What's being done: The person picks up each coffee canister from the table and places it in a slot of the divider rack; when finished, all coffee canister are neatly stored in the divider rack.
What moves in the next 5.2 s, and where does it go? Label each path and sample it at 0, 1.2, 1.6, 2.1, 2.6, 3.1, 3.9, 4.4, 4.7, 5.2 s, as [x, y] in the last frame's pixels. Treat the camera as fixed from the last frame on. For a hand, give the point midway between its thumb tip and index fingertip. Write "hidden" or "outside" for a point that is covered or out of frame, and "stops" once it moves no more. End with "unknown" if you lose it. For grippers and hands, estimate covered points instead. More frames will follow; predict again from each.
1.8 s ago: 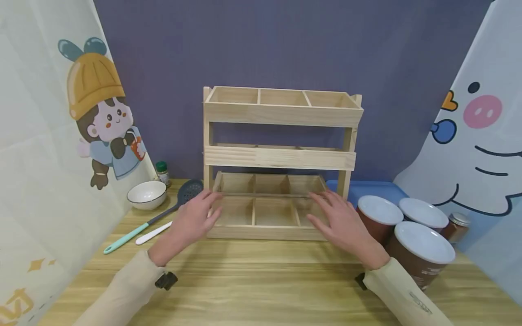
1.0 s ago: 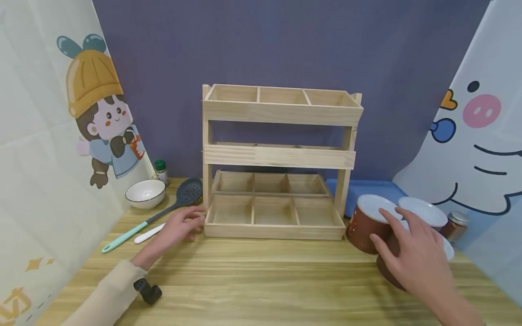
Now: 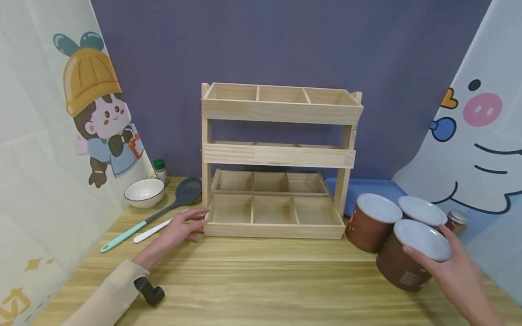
brown coffee canister with white text: [414, 254] [410, 256] [383, 256] [337, 252] [301, 240] [275, 222] [241, 200] [233, 193] [230, 199] [232, 200]
right hand: [436, 235] [429, 237] [399, 235] [346, 232] [306, 222] [279, 206] [243, 183] [233, 177] [233, 186] [247, 189]

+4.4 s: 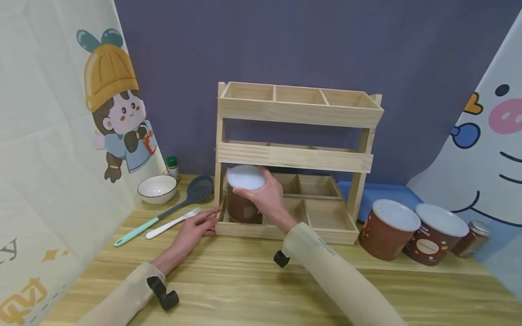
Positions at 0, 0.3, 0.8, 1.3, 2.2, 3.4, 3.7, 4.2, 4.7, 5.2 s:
right hand: [247, 178] [245, 186] [260, 190] [291, 203] [389, 230] [413, 220] [409, 216] [405, 214] [407, 215] [414, 214]

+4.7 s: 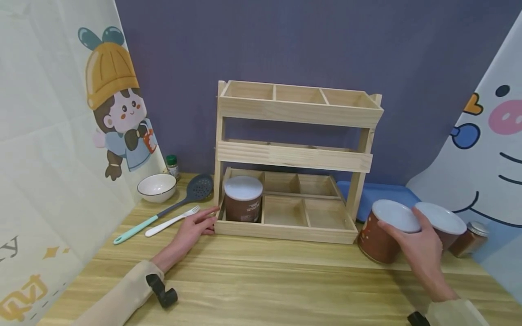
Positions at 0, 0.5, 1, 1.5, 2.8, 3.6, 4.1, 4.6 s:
reddish-brown coffee canister: [388, 232] [393, 230] [374, 227] [338, 218] [288, 199] stops
right hand: [406, 215] [413, 214] [391, 210] [350, 200] [293, 182] [305, 193] [342, 208] [398, 228]

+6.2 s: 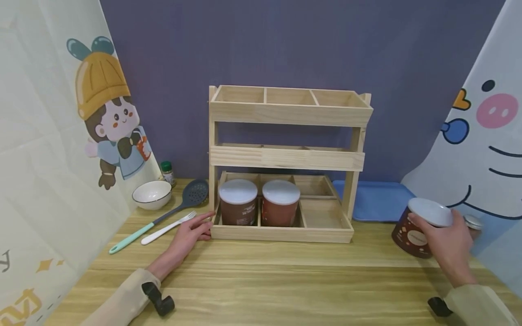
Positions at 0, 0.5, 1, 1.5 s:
dark brown coffee canister with oval label: [423, 227] [417, 230] [401, 222] [357, 213]
right hand: [441, 214] [437, 214] [420, 206] [370, 195]

